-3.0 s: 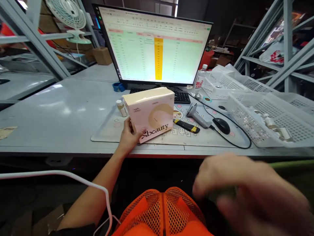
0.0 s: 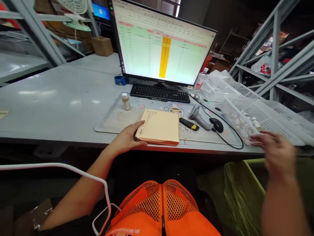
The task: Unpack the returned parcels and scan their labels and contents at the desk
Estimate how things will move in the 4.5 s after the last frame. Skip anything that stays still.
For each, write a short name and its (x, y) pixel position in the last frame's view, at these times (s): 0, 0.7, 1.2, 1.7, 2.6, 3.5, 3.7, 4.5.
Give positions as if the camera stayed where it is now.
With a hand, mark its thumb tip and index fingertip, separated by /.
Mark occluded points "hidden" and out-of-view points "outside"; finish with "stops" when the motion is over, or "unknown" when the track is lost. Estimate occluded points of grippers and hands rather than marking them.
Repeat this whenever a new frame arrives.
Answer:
cream beauty product box: (158, 127) (160, 116) hidden hidden hidden hidden hidden hidden
grey barcode scanner: (200, 118) (200, 118) (200, 118) (200, 118) (200, 118) (198, 108) (198, 105) (200, 107)
small white-capped bottle: (126, 102) (126, 102) (126, 102) (126, 102) (138, 99) (164, 112) (164, 114) (165, 123)
left hand: (147, 143)/(143, 121) (148, 139)/(140, 121) (161, 134)/(154, 106) (127, 93)/(114, 82) (143, 100)/(140, 98) (167, 115)/(166, 115) (167, 116)/(167, 119) (160, 123)/(169, 125)

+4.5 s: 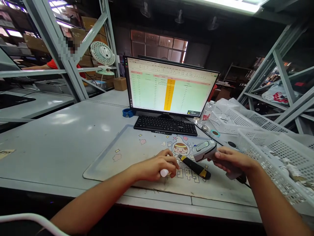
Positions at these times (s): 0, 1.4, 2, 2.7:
grey barcode scanner: (210, 152) (204, 154) stops
small white-capped bottle: (167, 171) (144, 137) stops
left hand: (160, 173)/(170, 179) (180, 140)/(180, 138) (193, 133)/(191, 127) (191, 134)/(190, 128)
right hand: (214, 154)/(211, 162) (231, 163)/(229, 157) stops

